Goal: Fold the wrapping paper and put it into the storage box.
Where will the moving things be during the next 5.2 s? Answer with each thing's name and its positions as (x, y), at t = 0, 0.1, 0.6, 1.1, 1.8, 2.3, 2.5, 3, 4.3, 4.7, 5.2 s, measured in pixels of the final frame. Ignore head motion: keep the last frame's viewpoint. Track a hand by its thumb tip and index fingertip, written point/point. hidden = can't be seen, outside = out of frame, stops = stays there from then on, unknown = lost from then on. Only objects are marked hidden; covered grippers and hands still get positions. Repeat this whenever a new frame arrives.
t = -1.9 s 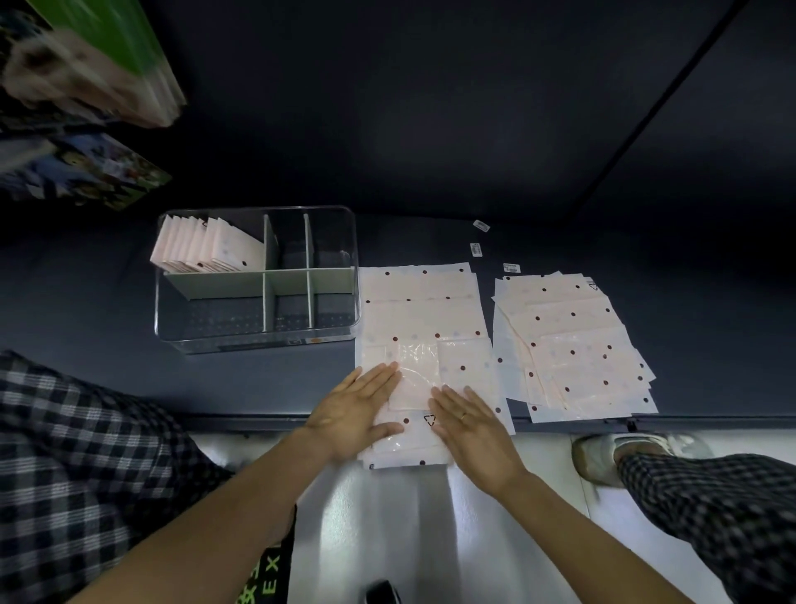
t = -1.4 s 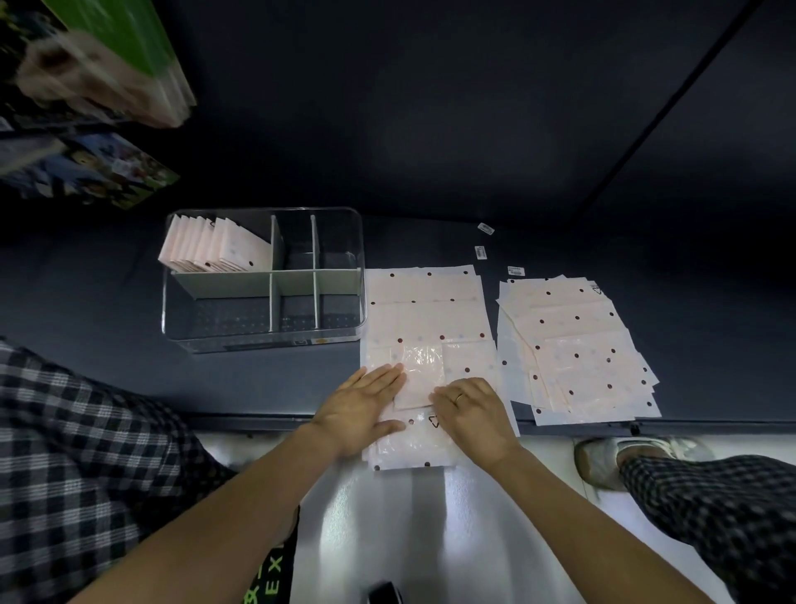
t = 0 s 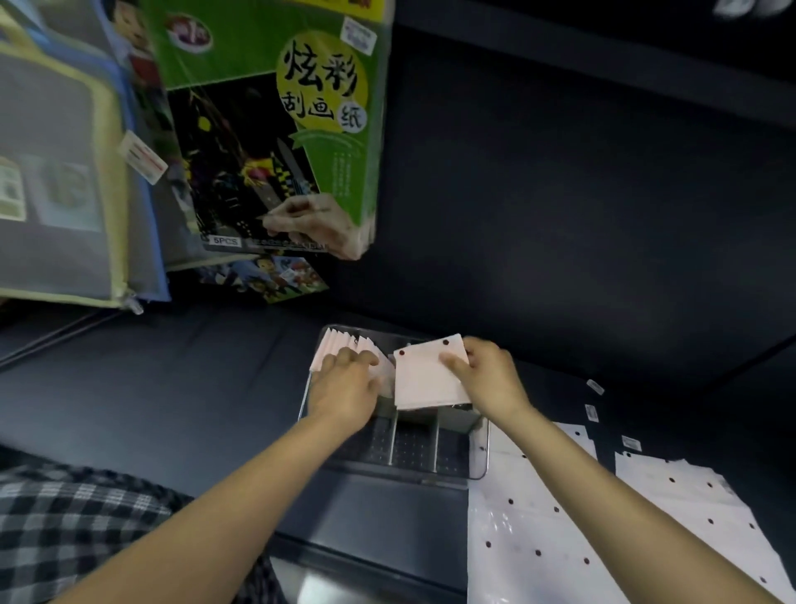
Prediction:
pink polka-dot wrapping bag: (430, 372) (417, 361) (388, 366) (373, 361) (376, 360) (397, 368) stops
pink polka-dot wrapping bag: (529, 523) (529, 523) (529, 523) (529, 523) (529, 523) (529, 523) (529, 523) (539, 543) (542, 504) (537, 513) (542, 517)
left hand: (375, 372)/(374, 354) (366, 366)/(357, 342) (353, 364)/(334, 336) (365, 373)/(339, 334) (358, 374)/(332, 339) (469, 482)/(466, 440) outside/(524, 568) outside/(514, 587) outside/(534, 542) outside/(518, 595) outside/(487, 544)
right hand: (443, 351)/(442, 356) (428, 338)/(431, 343) (390, 348)/(395, 356) (363, 328)/(352, 363) (372, 348)/(373, 374) (487, 445)/(479, 432) outside/(562, 565) outside (564, 473)/(573, 480) (571, 526)/(562, 498) outside

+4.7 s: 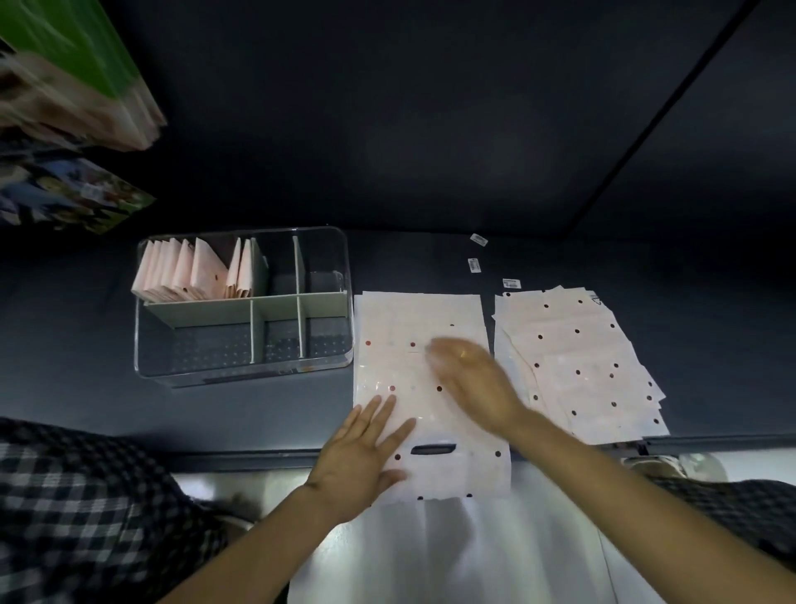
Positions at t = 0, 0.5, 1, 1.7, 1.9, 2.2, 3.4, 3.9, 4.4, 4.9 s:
pink polka-dot wrapping bag: (420, 367) (426, 373) (423, 371) (435, 387) (434, 383) (425, 383) (426, 389) (404, 427) (394, 415) (387, 413)
left hand: (408, 482)/(404, 437) (362, 456)/(368, 405) (382, 439)/(380, 389) (388, 389)/(399, 345) (401, 426)/(411, 386) (429, 423)/(418, 370) (423, 437)/(419, 391) (392, 462)/(407, 446) (374, 452)/(363, 422) (393, 473)/(372, 418)
right hand: (438, 369)/(432, 347) (500, 441)/(503, 431) (500, 415)/(463, 376) (480, 365)/(475, 372) (476, 358)/(479, 345) (433, 394)/(429, 362) (496, 421)/(481, 408) (441, 470)/(420, 433) (411, 411)/(427, 422) (403, 419)/(416, 402)

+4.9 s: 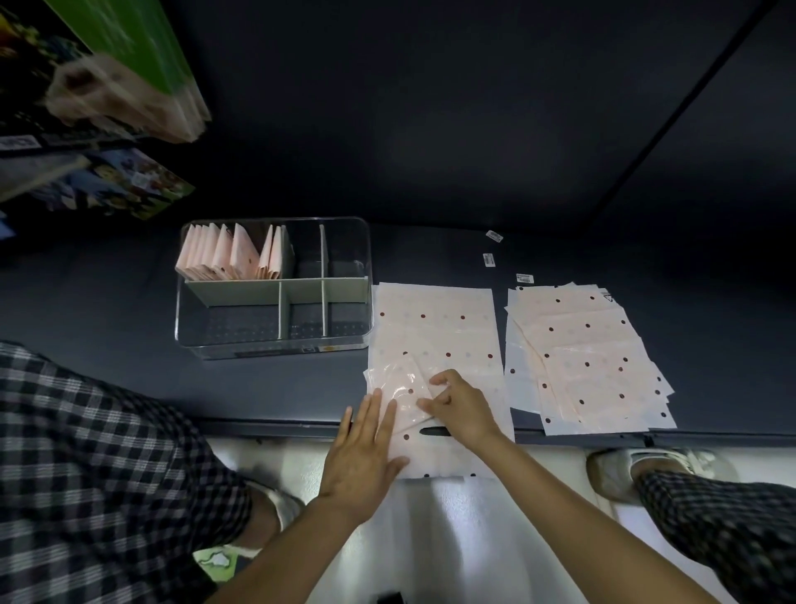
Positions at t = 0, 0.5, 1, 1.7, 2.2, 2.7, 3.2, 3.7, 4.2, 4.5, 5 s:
pink polka-dot wrapping bag: (402, 391) (407, 377) (343, 326) (309, 241) (274, 238) (268, 247) stops
pink polka-dot wrapping bag: (438, 349) (438, 349) (438, 349) (438, 349) (438, 349) (438, 349) (438, 349) (434, 376) (438, 373) (443, 358) (440, 353)
left hand: (406, 447)/(388, 395) (378, 392)/(380, 383) (323, 335)/(314, 339) (269, 280)/(274, 264) (246, 271)/(259, 264) (251, 268)/(261, 260) (338, 320)/(348, 317) (383, 454)/(401, 397) (390, 457)/(407, 409) (401, 366)/(408, 349) (415, 440)/(426, 402)
right hand: (416, 398)/(430, 384) (428, 367)/(430, 361) (351, 304)/(340, 322) (312, 224)/(310, 225) (276, 223)/(281, 232) (263, 239)/(273, 258) (379, 324)/(377, 326) (495, 447)/(486, 428) (493, 419)/(490, 424) (497, 370)/(499, 380) (514, 331)/(512, 318)

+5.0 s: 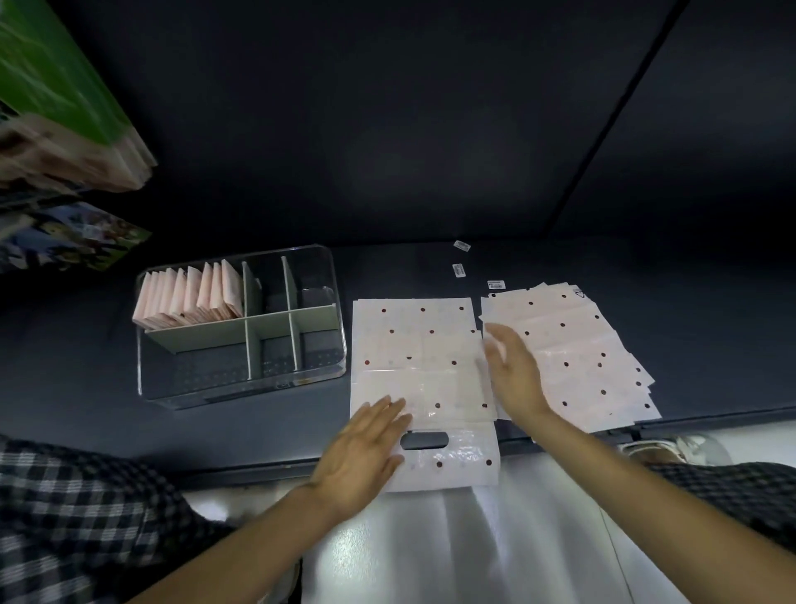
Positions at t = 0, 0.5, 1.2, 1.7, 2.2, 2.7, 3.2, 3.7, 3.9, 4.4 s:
pink polka-dot wrapping bag: (419, 371) (418, 377) (418, 381) (433, 380) (424, 387) (423, 387) (414, 391) (411, 407) (407, 408) (407, 401)
left hand: (400, 467)/(407, 425) (375, 464)/(379, 410) (383, 439)/(383, 392) (385, 402)/(390, 365) (431, 435)/(418, 377) (383, 433)/(381, 380) (417, 437)/(411, 399) (406, 443)/(399, 453) (400, 439)/(386, 443) (394, 427)/(392, 389)
right hand: (488, 342)/(485, 328) (487, 436)/(480, 414) (476, 405)/(463, 400) (468, 356)/(463, 360) (422, 403)/(415, 368) (476, 407)/(471, 372) (480, 417)/(471, 411) (422, 433)/(421, 401) (432, 403)/(430, 373) (424, 458)/(411, 426)

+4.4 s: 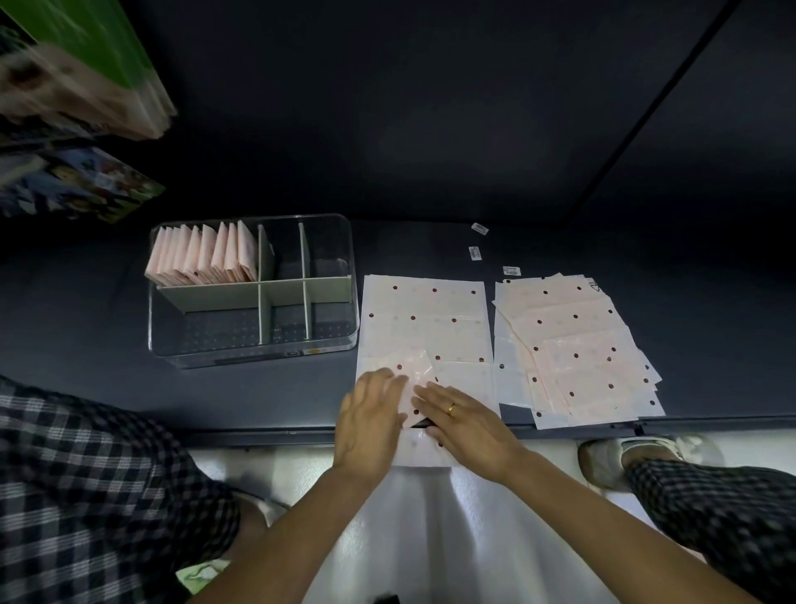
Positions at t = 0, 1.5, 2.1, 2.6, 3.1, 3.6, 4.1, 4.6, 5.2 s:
pink polka-dot wrapping bag: (412, 380) (319, 289) (284, 228) (261, 233) (249, 243) (248, 244) stops
pink polka-dot wrapping bag: (429, 339) (429, 339) (429, 339) (429, 339) (429, 339) (429, 339) (429, 339) (422, 374) (427, 374)
left hand: (402, 403)/(402, 365) (295, 282)/(289, 278) (241, 272)/(242, 235) (227, 258)/(225, 240) (237, 268)/(235, 236) (230, 263)/(235, 243) (324, 325)/(338, 311) (355, 457)/(386, 399) (375, 458)/(399, 399)
right hand: (428, 436)/(418, 403) (336, 267)/(350, 281) (302, 222)/(301, 223) (276, 223)/(274, 216) (240, 236)/(250, 234) (244, 235)/(254, 260) (378, 330)/(376, 332) (471, 450)/(461, 411) (483, 409)/(476, 418)

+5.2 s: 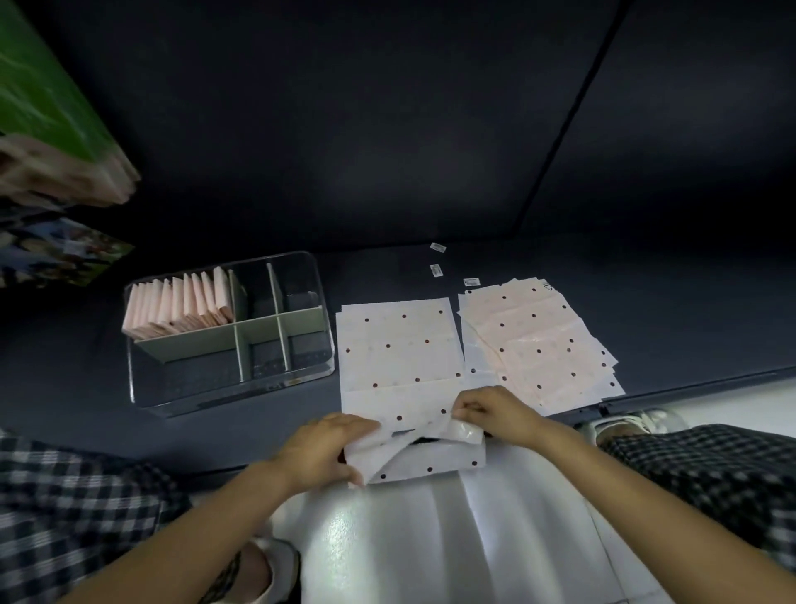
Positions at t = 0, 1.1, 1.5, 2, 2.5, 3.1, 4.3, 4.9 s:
pink polka-dot wrapping bag: (404, 389) (400, 364) (400, 361) (414, 385) (409, 393) (409, 399) (380, 396) (371, 390)
left hand: (363, 475)/(380, 415) (386, 425)/(387, 385) (368, 415)/(370, 381) (360, 385)/(368, 352) (410, 445)/(406, 393) (412, 451)/(415, 403) (375, 428)/(375, 451) (390, 429)/(386, 400)
right hand: (458, 412)/(453, 422) (438, 406)/(433, 389) (447, 379)/(432, 369) (452, 359)/(451, 368) (444, 366)/(444, 364) (440, 396)/(438, 363) (409, 387)/(405, 375) (404, 419)/(393, 404)

